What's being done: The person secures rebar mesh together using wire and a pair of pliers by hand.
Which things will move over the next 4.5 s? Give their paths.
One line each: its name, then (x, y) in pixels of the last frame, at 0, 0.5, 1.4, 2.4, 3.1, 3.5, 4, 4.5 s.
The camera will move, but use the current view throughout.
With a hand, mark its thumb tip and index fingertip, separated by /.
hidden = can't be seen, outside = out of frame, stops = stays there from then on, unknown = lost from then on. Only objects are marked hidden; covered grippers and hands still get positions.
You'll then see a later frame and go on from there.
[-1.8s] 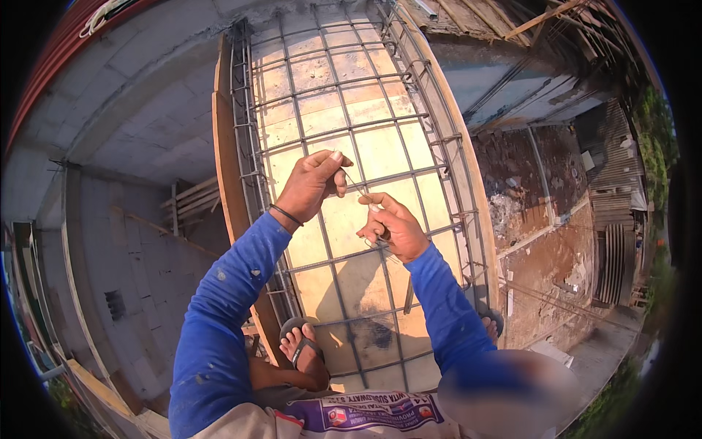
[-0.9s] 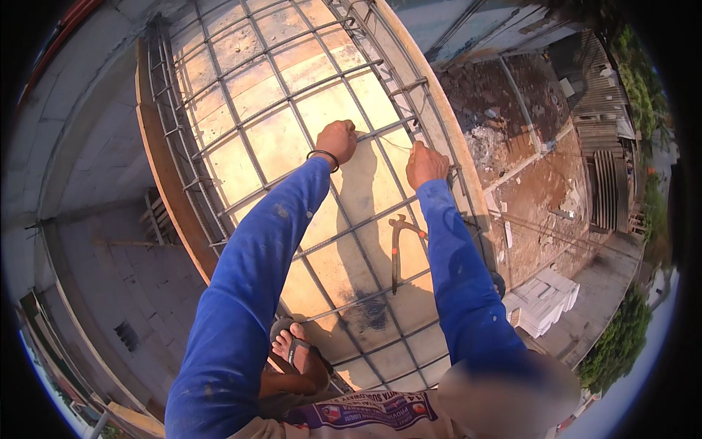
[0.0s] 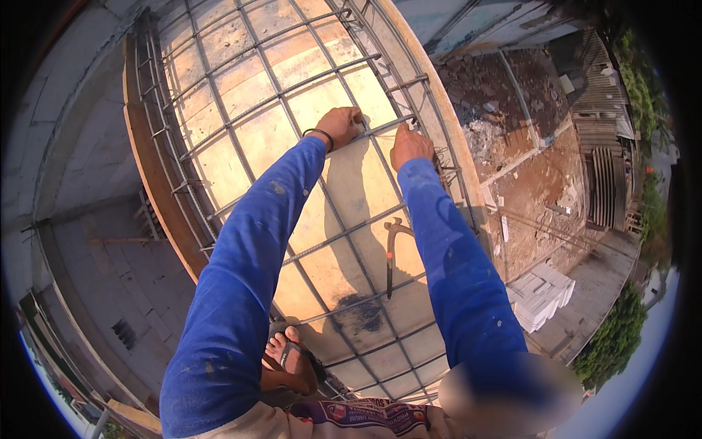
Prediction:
bundle of thin tie wire: (387, 138) (384, 135) (379, 135) (378, 134) (370, 130) (373, 127) (381, 128) (396, 160)
left hand: (358, 130)/(359, 122) (357, 128)/(357, 125) (362, 133)/(350, 130) (365, 134)/(360, 129) (361, 139)/(370, 132) (375, 136)/(372, 133) stops
right hand: (403, 143)/(406, 135) (398, 142)/(403, 133) (391, 137)/(392, 137) (391, 141)/(391, 137) (374, 139)/(376, 135) (380, 130)/(380, 127) (385, 130)/(392, 131) (413, 204)/(425, 200)

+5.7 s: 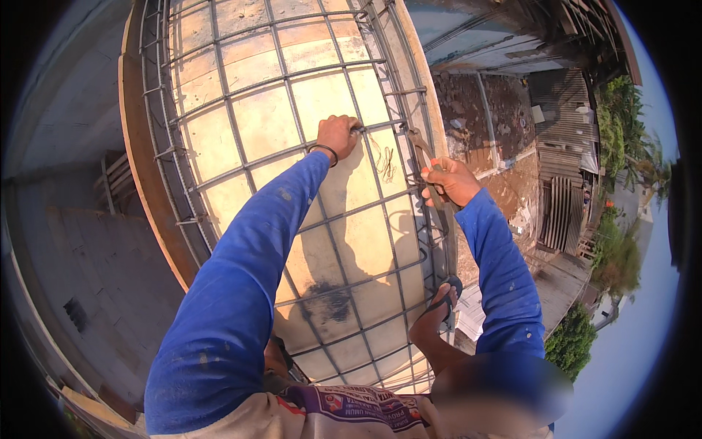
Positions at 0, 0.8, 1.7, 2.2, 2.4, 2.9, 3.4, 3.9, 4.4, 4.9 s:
metal pliers with orange bands: (428, 170) (389, 129) (385, 162) (395, 174) (400, 151) (405, 149) (400, 148) (395, 147) (394, 136) (397, 154)
bundle of thin tie wire: (383, 157) (385, 156) (383, 116) hidden hidden hidden hidden hidden hidden hidden
left hand: (355, 134)/(360, 129) (358, 135)/(363, 128) (358, 134)/(363, 129) (387, 167)/(402, 148) (391, 160)/(403, 143) (403, 155)/(399, 125) (402, 145)/(398, 125) (378, 124)/(393, 144) (389, 124)/(393, 129) (391, 128)/(392, 133)
right hand: (423, 174)/(426, 172) (411, 146)/(407, 140) (396, 156)/(389, 165) (399, 153)/(393, 166) (406, 171)/(417, 156) (404, 140)/(409, 154) (415, 146)/(421, 133) (409, 149)/(414, 158) (409, 164)/(418, 145) (403, 173)/(411, 168)

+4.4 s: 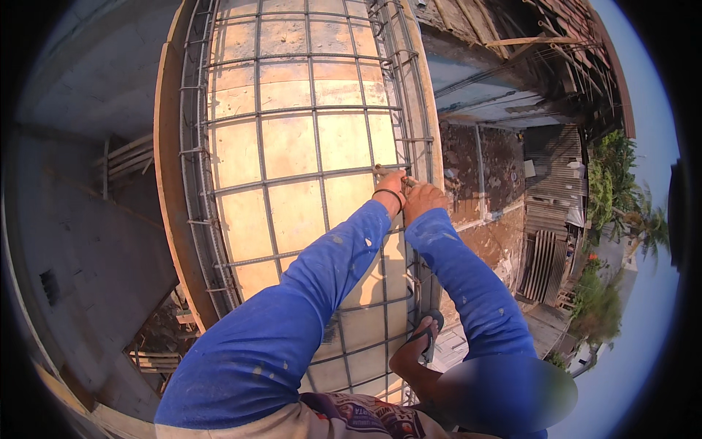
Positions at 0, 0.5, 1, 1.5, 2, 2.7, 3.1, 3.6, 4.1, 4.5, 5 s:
metal pliers with orange bands: (406, 180) (405, 196) (345, 209) (322, 270) (331, 299) stops
bundle of thin tie wire: hidden hidden (361, 182) (343, 144) (344, 140) (314, 232) (355, 240) (366, 226) (315, 264) (311, 269) (296, 258)
left hand: (401, 169)/(403, 173) (402, 173)/(402, 177) (347, 147)/(365, 171) (306, 164)/(293, 166) (328, 147)/(326, 143) (308, 227)/(300, 227) (341, 230)/(343, 226) (285, 173)/(288, 155) (268, 248)/(265, 244) (287, 231)/(273, 231) (286, 229)/(275, 229)
right hand: (414, 206)/(424, 190) (408, 214)/(415, 211) (337, 226)/(322, 232) (347, 282)/(340, 262) (348, 304)/(344, 285) (313, 247)/(311, 232) (364, 252)/(355, 236) (368, 212)/(368, 213) (331, 269)/(333, 266) (333, 276)/(330, 275) (309, 268)/(309, 265)

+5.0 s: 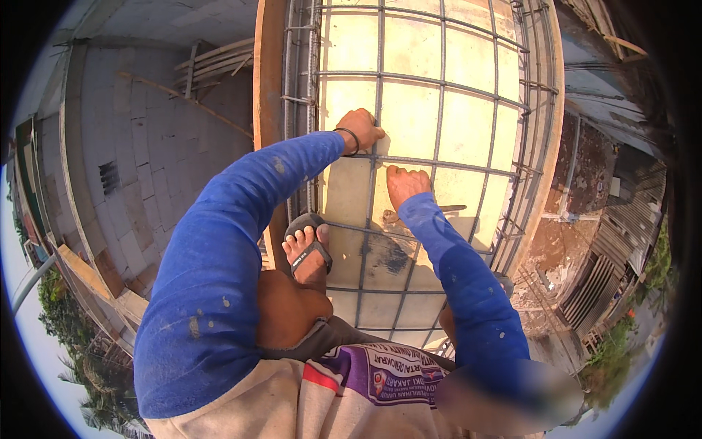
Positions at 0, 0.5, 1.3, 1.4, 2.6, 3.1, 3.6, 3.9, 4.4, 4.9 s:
left hand: (381, 133)/(368, 132) (362, 151)/(354, 144) (370, 153)/(361, 148) (365, 154)/(362, 143) (358, 165)/(361, 150) (368, 163)/(374, 154) (368, 164)/(376, 158) (365, 167)/(376, 157) stops
right hand: (397, 182)/(398, 179) (396, 179)/(396, 172) (393, 176)/(393, 171) (395, 175)/(394, 170) (388, 172)/(390, 172) (386, 176)/(395, 182) (388, 182)/(394, 189) (388, 181)/(394, 188) (388, 179)/(395, 185) (380, 160)/(388, 164)

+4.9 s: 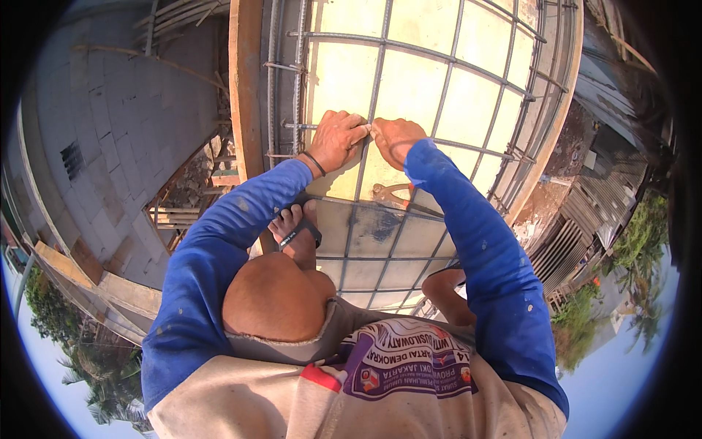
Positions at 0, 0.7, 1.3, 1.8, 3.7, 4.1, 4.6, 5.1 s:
metal pliers with orange bands: (401, 198) (401, 198) (401, 198) (411, 194) (403, 152) (403, 151) (393, 158) (381, 179)
bundle of thin tie wire: (382, 138) (386, 169) (390, 160) (384, 158) (383, 164) (385, 166) (369, 171) (406, 129)
right hand: (375, 134)/(381, 136) (381, 146)/(378, 151) (419, 214)/(421, 203) (420, 206)/(417, 201) (421, 190)/(423, 172) (427, 188)/(425, 173) (416, 193)/(420, 180) (411, 179)/(394, 186)

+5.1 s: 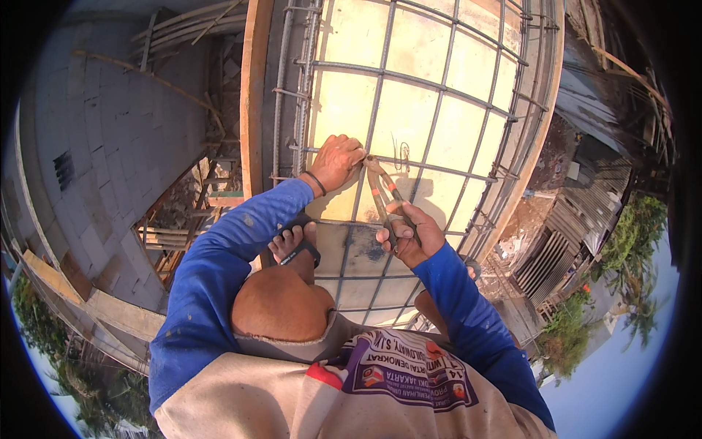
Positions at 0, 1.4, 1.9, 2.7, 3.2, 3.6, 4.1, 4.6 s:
metal pliers with orange bands: (387, 200) (398, 208) (410, 203) (397, 218) (398, 211) (380, 209) (385, 213) (368, 204)
bundle of thin tie wire: (400, 155) (371, 164) (374, 164) (379, 163) (377, 167) (369, 168) (349, 177) (352, 177)
left hand: (355, 163)/(361, 157) (387, 213)/(411, 187) (396, 220)/(418, 185) (396, 205)/(406, 195) (389, 211)/(397, 206) (384, 213)/(393, 210) (379, 205)/(386, 196) (342, 191)/(341, 186)
right hand: (407, 200)/(391, 207) (418, 199)/(394, 208) (435, 193)/(409, 201) (394, 220)/(395, 231) (394, 229)/(409, 221) (382, 229)/(377, 234) (379, 233)/(387, 233) (375, 224)/(360, 228)

